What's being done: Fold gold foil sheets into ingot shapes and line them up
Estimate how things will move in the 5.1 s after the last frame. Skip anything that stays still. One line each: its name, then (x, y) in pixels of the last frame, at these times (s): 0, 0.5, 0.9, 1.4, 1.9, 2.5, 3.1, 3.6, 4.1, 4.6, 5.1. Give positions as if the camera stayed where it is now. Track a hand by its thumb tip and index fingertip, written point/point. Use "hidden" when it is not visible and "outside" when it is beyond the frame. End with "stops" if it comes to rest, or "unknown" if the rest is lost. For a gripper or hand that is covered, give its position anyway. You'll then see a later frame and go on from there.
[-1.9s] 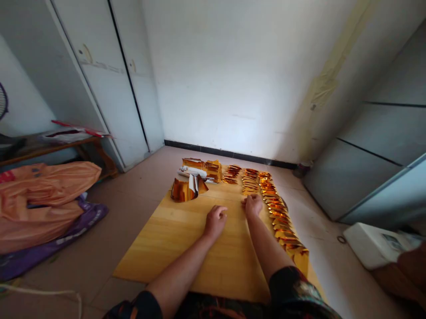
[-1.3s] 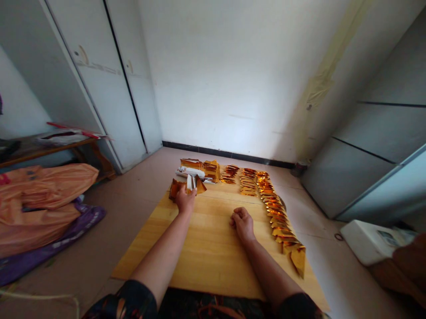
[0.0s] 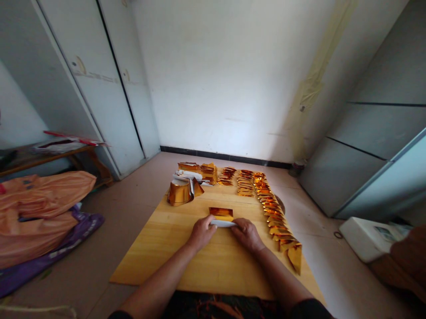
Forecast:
gold foil sheet with white back: (222, 217) (225, 211) (223, 209) (219, 209) (222, 206) (227, 205) (230, 227) stops
gold foil sheet with white back: hidden hidden (216, 217) (185, 185) (183, 186) stops
left hand: (215, 226)/(218, 224) (214, 214)/(212, 205) (216, 211)/(215, 212) (181, 191)/(176, 184) unknown
right hand: (233, 228)/(231, 230) (230, 218)/(237, 225) (217, 226)/(221, 230) (225, 221)/(222, 224) (230, 217)/(228, 219) (218, 224)/(215, 214) (246, 217)/(243, 207) (235, 233)/(229, 223) (240, 220)/(237, 221) stops

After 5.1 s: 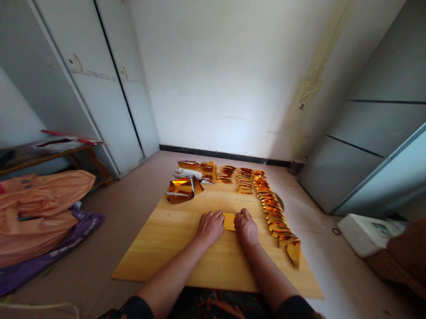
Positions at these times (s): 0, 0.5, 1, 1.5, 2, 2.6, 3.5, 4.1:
left hand: (222, 221)/(225, 220) (223, 225)/(224, 222) (222, 220)/(224, 221) (221, 225)/(225, 219) (218, 224)/(226, 219) (223, 225)/(225, 219) (220, 213)/(220, 216) (221, 212)/(223, 215)
right hand: (238, 219)/(236, 221) (233, 230)/(232, 230) (233, 223)/(232, 227) (233, 226)/(232, 225) (242, 231)/(233, 230) (238, 231)/(232, 227) (237, 214)/(236, 216) (236, 215)/(237, 214)

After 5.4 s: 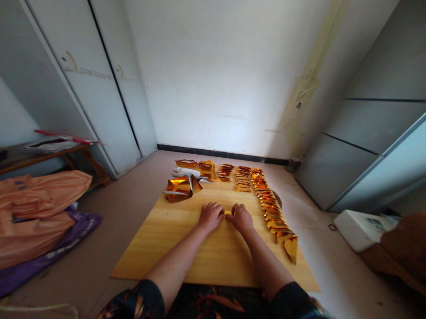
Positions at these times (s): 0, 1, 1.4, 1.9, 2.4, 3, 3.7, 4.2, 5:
right hand: (229, 215)/(233, 213) (240, 216)/(235, 216) (240, 215)/(235, 214) (240, 218)/(236, 219) (239, 220)/(237, 222) (237, 215)/(237, 216) (240, 214)/(240, 218) (240, 214)/(239, 216) (237, 212)/(235, 215)

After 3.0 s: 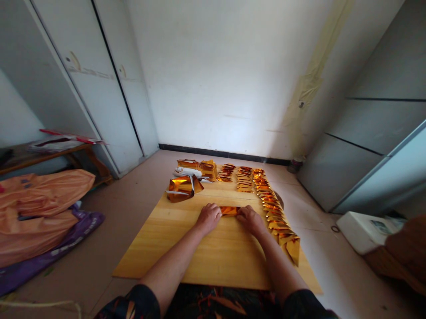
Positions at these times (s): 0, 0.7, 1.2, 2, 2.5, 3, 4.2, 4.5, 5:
left hand: (220, 212)/(220, 216) (219, 212)/(220, 216) (219, 213)/(219, 215) (222, 214)/(224, 216) (225, 216)/(224, 215) (217, 215)/(223, 216) (220, 220)/(222, 219) (220, 219)/(224, 202) (218, 221)/(222, 219)
right hand: (239, 215)/(238, 216) (241, 214)/(241, 218) (241, 214)/(241, 216) (238, 212)/(237, 215) (233, 218)/(236, 217) (242, 217)/(238, 215) (240, 221)/(240, 207) (237, 222)/(239, 218) (243, 225)/(237, 223)

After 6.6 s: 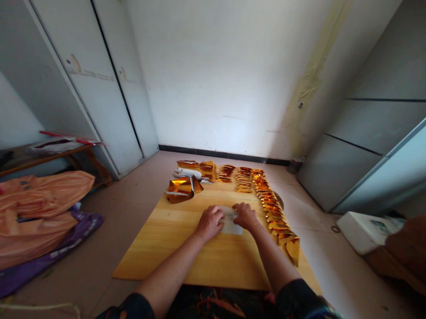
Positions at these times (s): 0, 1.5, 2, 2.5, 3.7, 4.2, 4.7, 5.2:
left hand: (221, 222)/(224, 220) (223, 226)/(223, 226) (225, 235)/(224, 225) (223, 227)/(224, 228) (221, 230)/(226, 227) stops
right hand: (238, 219)/(233, 209) (241, 231)/(236, 231) (235, 231)/(237, 235) (234, 235)/(235, 232) (232, 227)/(230, 230) (233, 223)/(231, 226) stops

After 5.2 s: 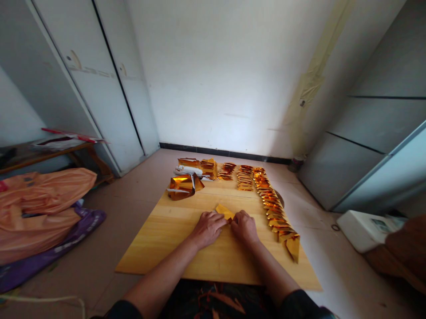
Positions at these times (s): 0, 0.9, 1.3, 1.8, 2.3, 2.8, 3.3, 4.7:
left hand: (219, 228)/(229, 223) (220, 229)/(228, 223) (223, 227)/(225, 225) (221, 226)/(226, 224) (224, 224)/(226, 225) (224, 220)/(225, 220) stops
right hand: (234, 220)/(234, 223) (235, 222)/(232, 224) (235, 222)/(232, 224) (233, 221)/(232, 223) (233, 220)/(232, 222) (233, 219)/(232, 221) (234, 222)/(233, 221) (231, 225)/(225, 226)

